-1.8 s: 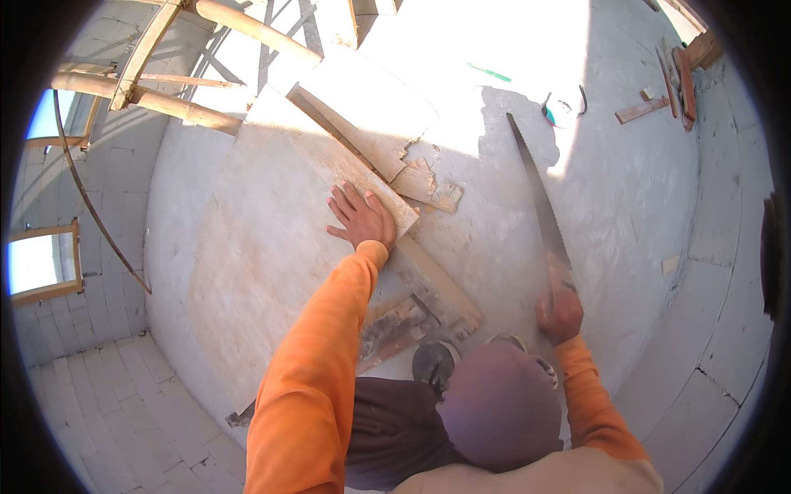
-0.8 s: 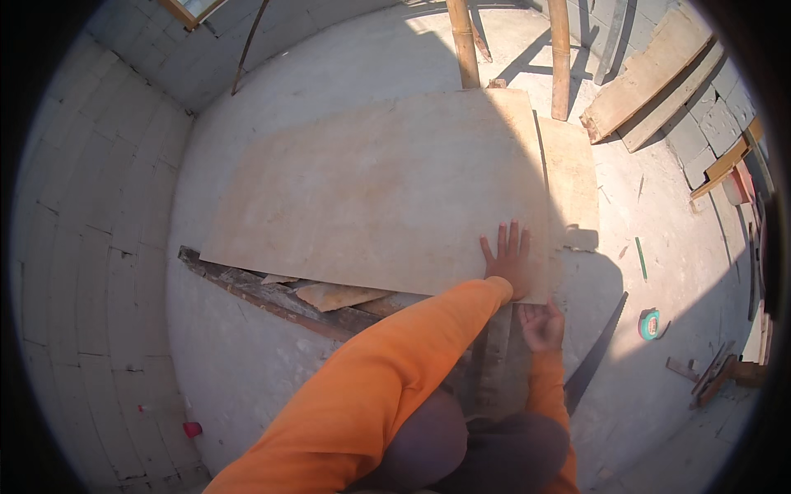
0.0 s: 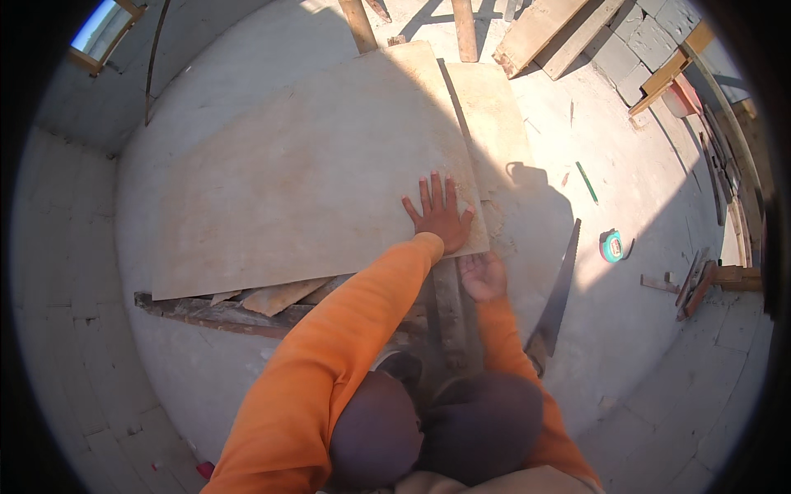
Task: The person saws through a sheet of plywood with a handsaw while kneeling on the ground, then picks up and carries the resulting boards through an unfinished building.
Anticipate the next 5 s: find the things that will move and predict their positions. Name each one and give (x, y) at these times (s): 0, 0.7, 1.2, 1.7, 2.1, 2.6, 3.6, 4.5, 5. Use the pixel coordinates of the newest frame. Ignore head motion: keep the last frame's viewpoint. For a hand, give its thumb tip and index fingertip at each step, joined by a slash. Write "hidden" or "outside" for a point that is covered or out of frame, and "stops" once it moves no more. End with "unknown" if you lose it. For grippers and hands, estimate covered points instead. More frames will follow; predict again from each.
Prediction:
plywood sheet with one patchy striped face: (319, 177) (319, 177) (322, 175) (319, 177) (322, 177) (307, 177) (268, 173) (220, 96) (196, 133)
left hand: (471, 210)/(446, 179) (470, 209)/(444, 178) (410, 216)/(397, 194) (315, 296)/(294, 265) (337, 286)/(327, 242) (304, 276)/(289, 243) (166, 230)/(180, 190) (124, 323)/(102, 256) (91, 317)/(107, 326)
right hand: (484, 245)/(475, 238) (479, 241)/(469, 230) (494, 239)/(478, 235) (479, 239)/(471, 238) (477, 245)/(479, 241) (505, 235)/(511, 230) (416, 89)/(367, 67) outside outside

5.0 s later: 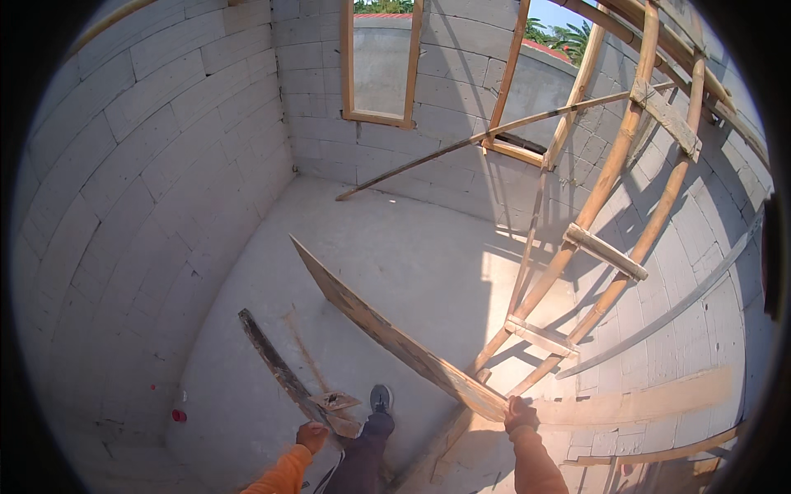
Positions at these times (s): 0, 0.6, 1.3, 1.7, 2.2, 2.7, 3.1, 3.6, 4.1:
plywood sheet with one patchy striped face: (393, 340) (420, 358) (453, 381) (463, 373) (461, 378) (512, 361) (572, 339) (617, 374) (651, 475)
left hand: (328, 428)/(323, 426) (414, 368)/(417, 362) (436, 383)/(439, 375) (430, 370)/(434, 367) (433, 357)/(441, 356) (457, 312)/(469, 304) (509, 296)/(517, 291) (566, 325)/(574, 322) (637, 437)/(640, 430)
right hand: (505, 412)/(512, 405) (524, 409)/(527, 402) (500, 431)/(500, 421) (497, 420)/(509, 406) outside (374, 477)/(367, 481) (388, 476)/(386, 483) (381, 493)/outside unknown

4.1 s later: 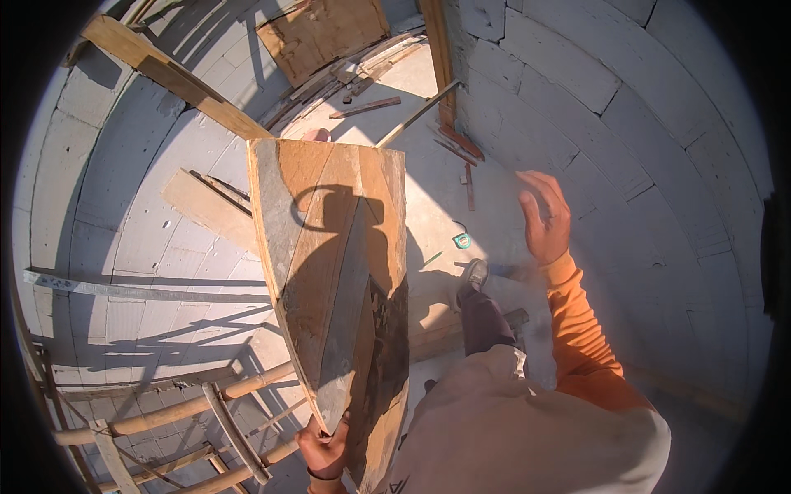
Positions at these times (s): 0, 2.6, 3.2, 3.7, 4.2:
plywood sheet with one patchy striped face: (340, 290) (483, 23) (474, 53) (472, 43) (493, 55)
left hand: (346, 415)/(336, 408) (427, 56)/(421, 34) (333, 216)/(328, 211) (344, 180)/(340, 178) (332, 148)/(327, 150)

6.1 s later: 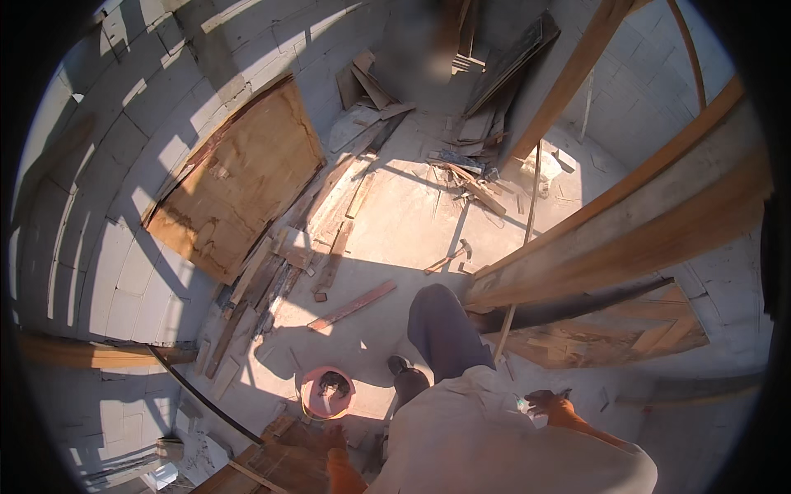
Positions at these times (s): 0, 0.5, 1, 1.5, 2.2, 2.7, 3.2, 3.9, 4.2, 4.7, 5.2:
left hand: (336, 420)/(337, 418) (350, 367)/(350, 364) (345, 291)/(345, 292) (324, 207)/(324, 207) (356, 203)/(355, 212) (346, 175)/(345, 183) (356, 168)/(353, 177) (371, 200)/(373, 212) (373, 203)/(374, 214) (373, 195)/(373, 202) (418, 218)/(423, 225)
right hand: (527, 395)/(532, 393) (482, 277)/(487, 274) (478, 270)/(482, 265) (479, 204)/(481, 205) (455, 121)/(458, 127) (444, 126)/(446, 129) (448, 132)/(451, 136) (442, 121)/(441, 125) (439, 122)/(441, 127) (448, 125)/(446, 129) (321, 109)/(315, 102)

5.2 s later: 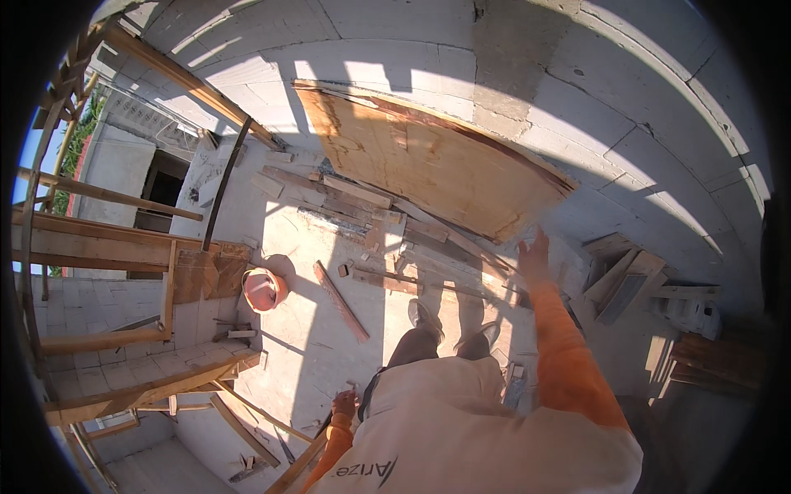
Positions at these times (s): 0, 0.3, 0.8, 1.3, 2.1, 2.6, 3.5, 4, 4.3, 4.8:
large yellowish stained plywood sheet: (426, 161) (428, 158) (409, 164) (368, 186) (400, 211) (415, 187) (428, 176) stops
left hand: (348, 391)/(349, 392) (339, 403)/(341, 403) (328, 404)/(329, 405) (324, 387)/(326, 386) (307, 376)/(307, 375) (297, 365)/(298, 363) (323, 352)/(323, 349) (372, 311)/(372, 307) (411, 322)/(410, 319) (469, 310)/(468, 309)
right hand: (510, 245)/(525, 229) (507, 145)/(510, 127) (489, 153)/(496, 142) (455, 231)/(462, 216) (444, 241)/(439, 231) (463, 193)/(461, 187) (485, 326)/(496, 317) (501, 433)/(502, 435) (517, 420)/(522, 419) (496, 459)/(495, 461)

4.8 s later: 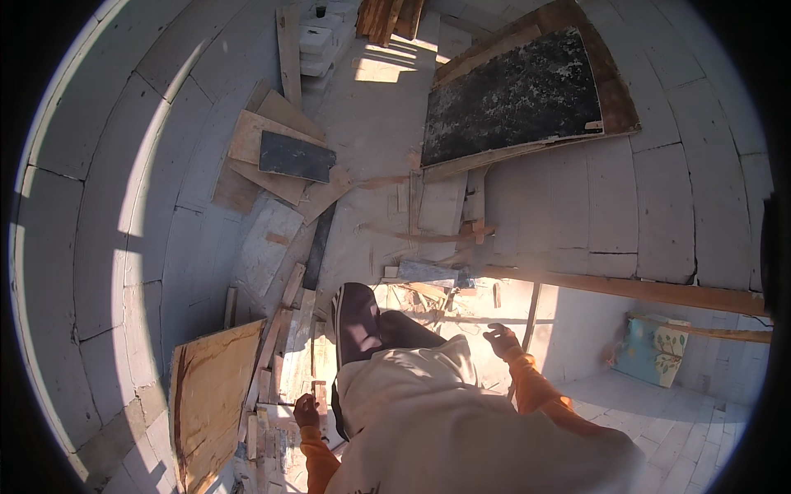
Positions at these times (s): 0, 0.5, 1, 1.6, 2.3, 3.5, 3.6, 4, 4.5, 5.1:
board with a speckled black face and brown back: (517, 101) (517, 101) (517, 101) (529, 113) (503, 100) (451, 74) (455, 83) (456, 116) (450, 64) (428, 62)
left hand: (312, 395)/(313, 392) (295, 313)/(296, 311) (270, 179)/(269, 180) (376, 21)/(372, 23) outside outside/(515, 1) outside/(510, 0) (522, 6)/(529, 6) (511, 18)/(518, 20) (487, 6)/(497, 7)
right hand: (486, 333)/(492, 326) (559, 176)/(570, 170) (600, 106)/(613, 103) (590, 102)/(604, 105) (561, 74)/(582, 84) (517, 21)/(523, 23) (513, 20)/(517, 24) (511, 33)/(522, 39) (547, 38)/(561, 47) (554, 86)/(564, 87)

